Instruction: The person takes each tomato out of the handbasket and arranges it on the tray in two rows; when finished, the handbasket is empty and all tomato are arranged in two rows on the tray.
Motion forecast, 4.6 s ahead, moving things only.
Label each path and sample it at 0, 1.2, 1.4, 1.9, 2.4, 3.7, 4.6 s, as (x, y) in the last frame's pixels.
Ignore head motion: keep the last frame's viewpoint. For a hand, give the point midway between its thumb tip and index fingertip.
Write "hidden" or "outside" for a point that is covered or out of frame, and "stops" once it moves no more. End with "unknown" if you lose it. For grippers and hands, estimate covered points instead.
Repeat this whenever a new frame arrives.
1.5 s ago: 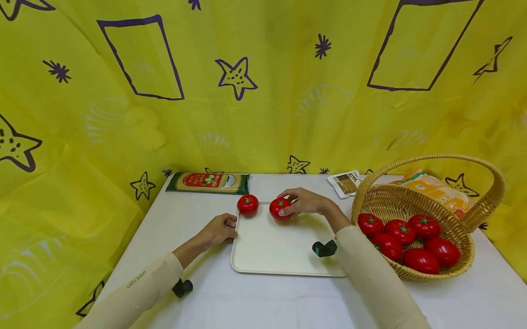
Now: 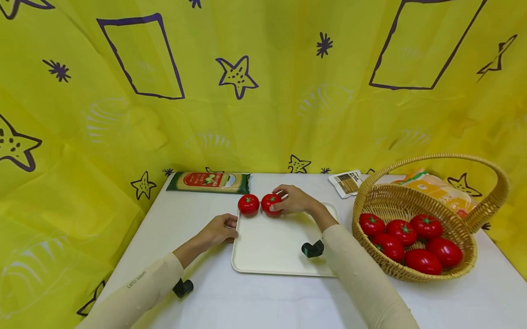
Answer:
right hand: (275, 201) (276, 202) (277, 201) (284, 197) (290, 204) (351, 234) (376, 211)

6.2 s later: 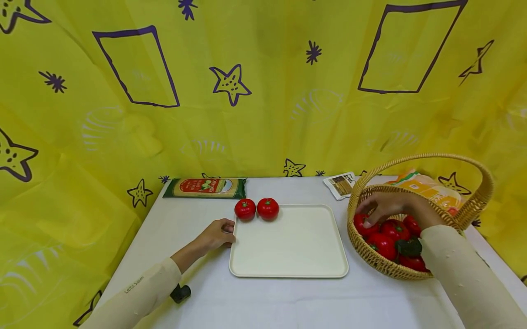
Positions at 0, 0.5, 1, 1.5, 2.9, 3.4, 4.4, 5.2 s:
red tomato: (366, 224) (366, 224) (366, 223) (366, 223) (369, 215) (377, 218) (384, 233) (367, 246)
right hand: (365, 221) (365, 222) (364, 223) (364, 222) (367, 211) (374, 212) (381, 229) (362, 242)

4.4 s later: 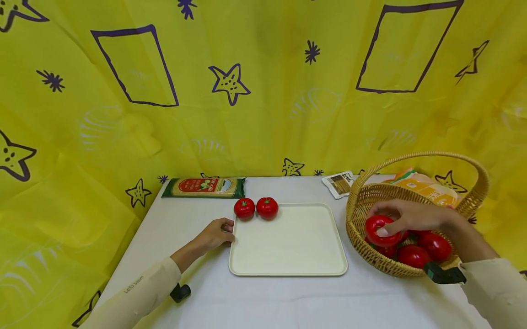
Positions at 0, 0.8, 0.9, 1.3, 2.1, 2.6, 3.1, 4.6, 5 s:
red tomato: (383, 230) (366, 244) (364, 244) (349, 247) (324, 242) (316, 239) (309, 226) (296, 213) (295, 213)
right hand: (380, 227) (361, 240) (357, 241) (344, 246) (323, 246) (315, 243) (307, 229) (293, 214) (292, 213)

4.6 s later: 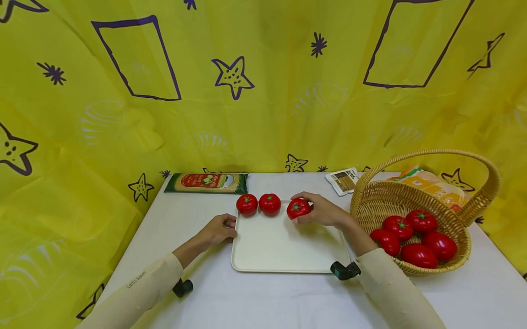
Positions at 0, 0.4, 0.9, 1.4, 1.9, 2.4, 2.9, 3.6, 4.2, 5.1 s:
right hand: (296, 211) (295, 210) (297, 208) (294, 203) (296, 200) (297, 201) (298, 201) (298, 201) (300, 196) (308, 208)

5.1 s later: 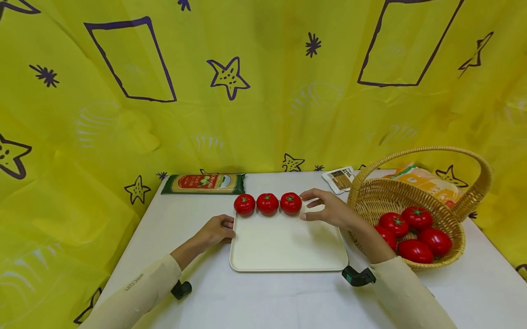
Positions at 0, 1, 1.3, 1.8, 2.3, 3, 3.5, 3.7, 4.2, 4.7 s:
right hand: (305, 207) (352, 227) (370, 220) (390, 202) (409, 198) (413, 207) (411, 210) (411, 213) (411, 215) (410, 210)

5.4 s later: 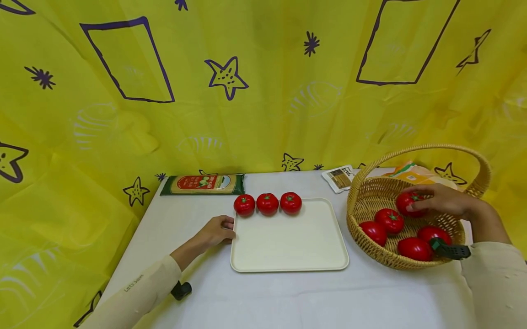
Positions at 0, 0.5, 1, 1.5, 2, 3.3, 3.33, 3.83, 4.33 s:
red tomato: (411, 204) (407, 202) (404, 205) (401, 212) (401, 219) (363, 232) (361, 232) (345, 231) (335, 235)
right hand: (410, 202) (406, 198) (402, 201) (399, 209) (399, 215) (357, 231) (356, 231) (341, 232) (333, 236)

